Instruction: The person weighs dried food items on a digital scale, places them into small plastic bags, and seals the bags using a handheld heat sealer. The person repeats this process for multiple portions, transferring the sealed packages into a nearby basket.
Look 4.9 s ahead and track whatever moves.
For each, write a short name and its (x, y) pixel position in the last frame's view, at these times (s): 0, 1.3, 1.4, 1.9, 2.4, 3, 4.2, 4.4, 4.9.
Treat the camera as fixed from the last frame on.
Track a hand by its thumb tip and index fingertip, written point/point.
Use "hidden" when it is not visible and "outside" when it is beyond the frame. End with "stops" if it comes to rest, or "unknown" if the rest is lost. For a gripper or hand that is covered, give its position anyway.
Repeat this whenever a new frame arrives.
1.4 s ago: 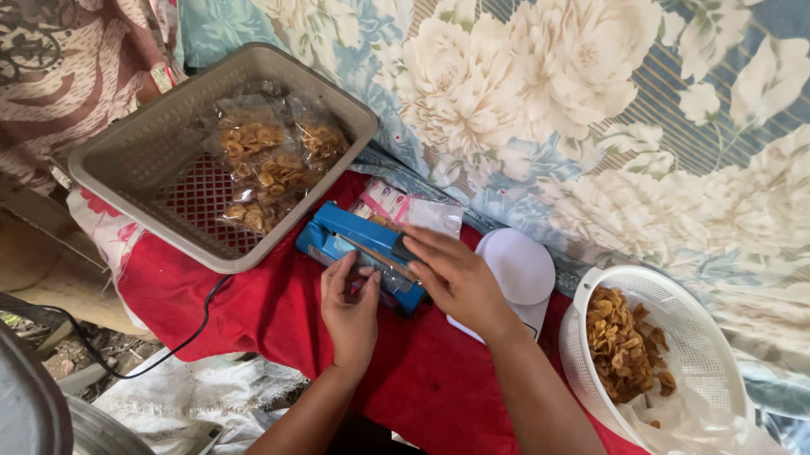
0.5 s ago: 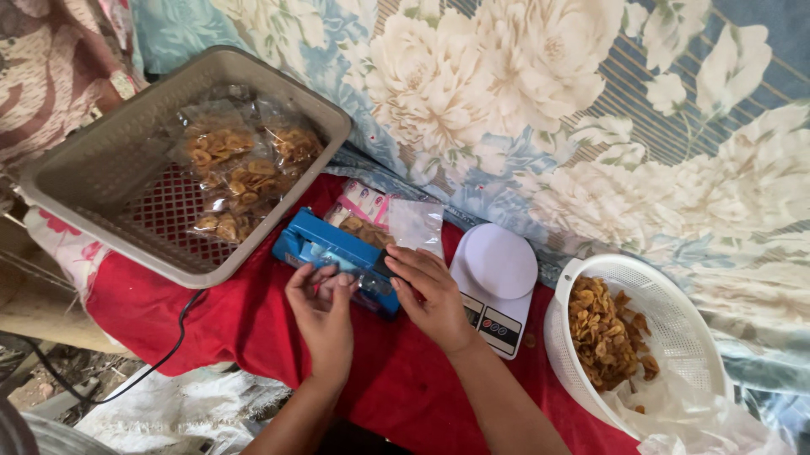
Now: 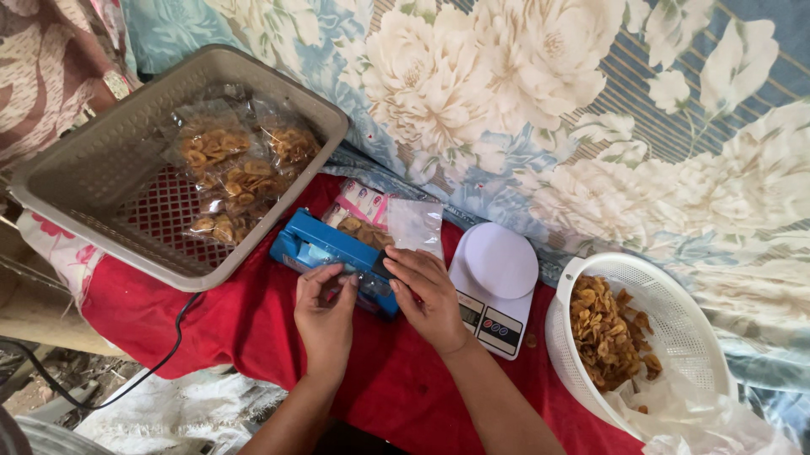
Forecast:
clear bag filled with dried chips: (362, 236) (370, 238) (367, 238) (398, 292) (538, 291) (539, 289) (327, 152) stops
left hand: (354, 280)/(342, 268) (352, 277)/(337, 266) (353, 279)/(337, 267) (388, 281)/(371, 267) (497, 247)/(481, 219) (502, 278)/(508, 270) (529, 243)/(537, 207) (515, 227)/(524, 203) (507, 234)/(512, 216)
right hand: (392, 282)/(386, 261) (395, 283)/(389, 261) (395, 281)/(388, 259) (430, 307)/(438, 240) (501, 294)/(495, 271) (505, 294)/(495, 279) (566, 330)/(557, 313) (462, 305)/(448, 291) (414, 272)/(416, 250)

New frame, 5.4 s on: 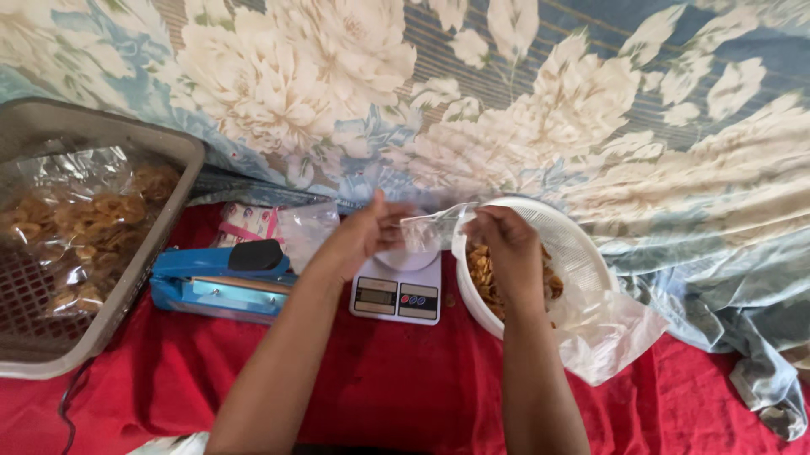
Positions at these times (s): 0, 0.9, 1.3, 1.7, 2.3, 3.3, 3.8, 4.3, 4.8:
small clear plastic bag: (437, 229) (446, 235) (442, 240) (446, 241) (445, 239) (448, 239) (450, 246) (441, 242) (442, 248)
left hand: (382, 192)/(414, 209) (432, 226)/(433, 218) (441, 233)/(448, 226) (443, 250)/(453, 229) (445, 255)/(453, 228) (446, 261)/(452, 226) (448, 263)/(456, 233) (442, 261)/(447, 227) (441, 265)/(448, 233)
right hand: (480, 224)/(474, 215) (476, 225)/(486, 218) (513, 263)/(509, 252) (505, 250)/(502, 241) (515, 253)/(518, 248) (509, 241)/(513, 241) (497, 234)/(500, 224) (479, 242)/(481, 233) (497, 235)/(497, 228)

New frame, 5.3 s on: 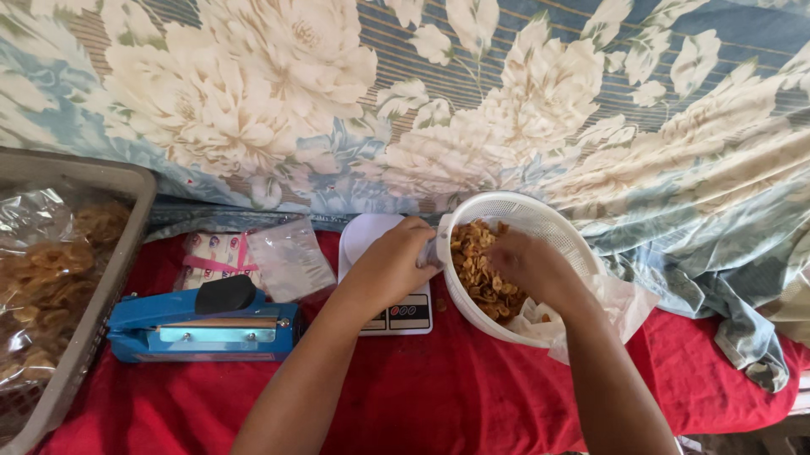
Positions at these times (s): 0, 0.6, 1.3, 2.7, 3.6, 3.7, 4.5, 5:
small clear plastic bag: (429, 253) (443, 265) (438, 261) (430, 257) (430, 257) (431, 255) (420, 254) (430, 263)
left hand: (437, 270)/(437, 236) (446, 281)/(448, 251) (442, 280)/(444, 243) (436, 277)/(437, 235) (432, 279)/(434, 236) (432, 276)/(434, 234) (428, 276)/(430, 236) (439, 285)/(441, 245)
right hand: (485, 261)/(486, 255) (489, 257)/(480, 245) (509, 276)/(507, 267) (495, 273)/(492, 235) (488, 259)/(493, 254) (487, 257)/(499, 250) (481, 229)/(473, 221) (491, 249)/(484, 239)

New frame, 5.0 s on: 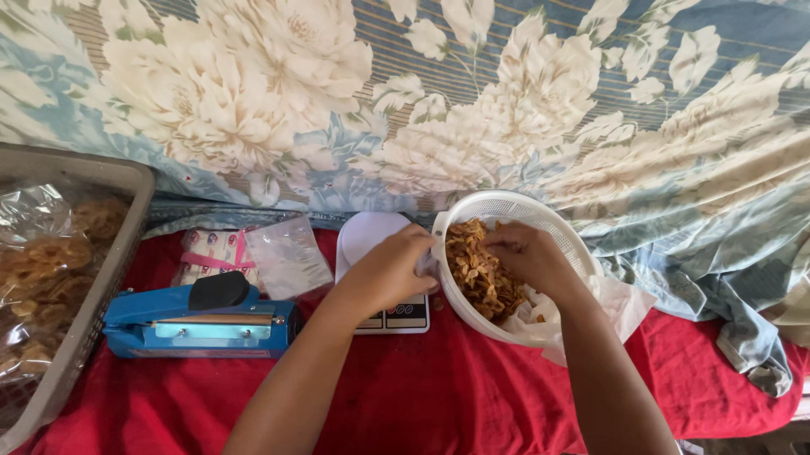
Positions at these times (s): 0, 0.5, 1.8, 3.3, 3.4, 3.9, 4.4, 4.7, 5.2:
left hand: (435, 285)/(438, 246) (431, 277)/(431, 237) (426, 274)/(425, 236) (422, 276)/(428, 254) (422, 277)/(428, 253) (419, 271)/(422, 241) stops
right hand: (488, 251)/(482, 240) (459, 237)/(455, 227) (498, 238)/(491, 232) (440, 261)/(436, 251) (437, 263)/(431, 256) (494, 264)/(499, 263) (505, 288)/(508, 280) (491, 317)/(499, 285) (495, 301)/(506, 265)

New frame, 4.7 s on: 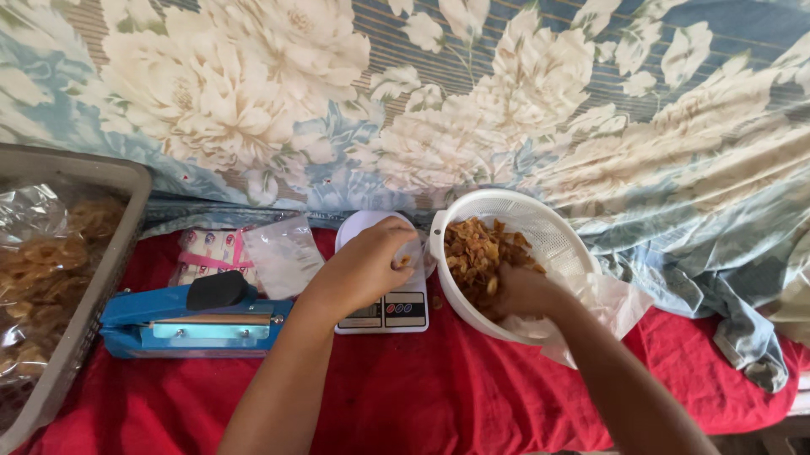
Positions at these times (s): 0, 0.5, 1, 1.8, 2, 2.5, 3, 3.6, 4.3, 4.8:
small clear plastic bag: (410, 258) (408, 257) (411, 257) (421, 262) (424, 267) (421, 266) (418, 262) (409, 260) (416, 264) (425, 258)
left hand: (410, 269)/(415, 238) (410, 270)/(415, 236) (410, 270)/(417, 237) (418, 275)/(424, 241) (420, 278)/(430, 246) (417, 278)/(426, 248) (418, 272)/(420, 247) (409, 273)/(414, 239) (411, 275)/(419, 242) (428, 267)/(432, 241)
right hand: (486, 312)/(494, 280) (490, 296)/(499, 261) (486, 246)/(482, 218) (493, 261)/(491, 260) (502, 248)/(498, 242) (478, 249)/(475, 236) (451, 251)/(444, 232) (492, 225)/(467, 213) (488, 230)/(480, 223) (477, 226)/(465, 219)

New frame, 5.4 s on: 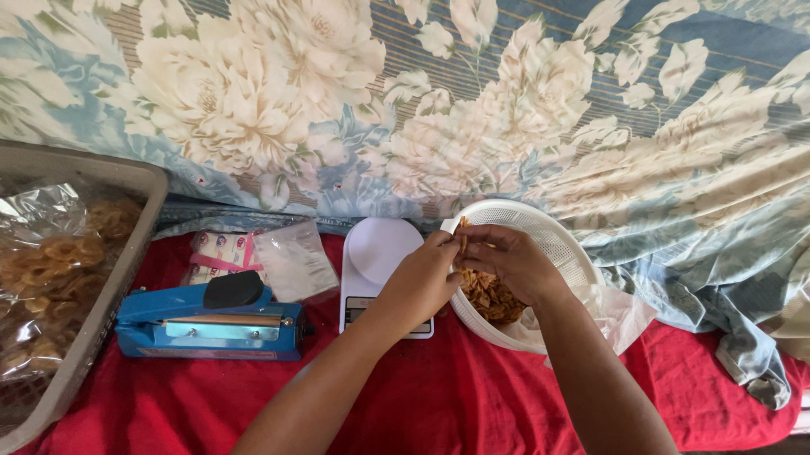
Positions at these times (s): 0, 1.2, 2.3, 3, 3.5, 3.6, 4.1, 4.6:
small clear plastic bag: (452, 267) (440, 267) (413, 265) (412, 255) (416, 251) (416, 252) (434, 262) (426, 257)
left hand: (459, 276)/(457, 250) (458, 253)/(460, 244) (401, 250)/(422, 232) (406, 246)/(417, 230) (407, 245)/(417, 225) (407, 247)/(419, 224) (432, 264)/(443, 238) (420, 259)/(430, 233)
right hand: (473, 246)/(461, 236) (475, 244)/(469, 239) (431, 252)/(419, 246) (421, 241)/(416, 228) (504, 259)/(502, 250) (502, 264)/(499, 250) (460, 253)/(449, 245) (492, 246)/(486, 232)

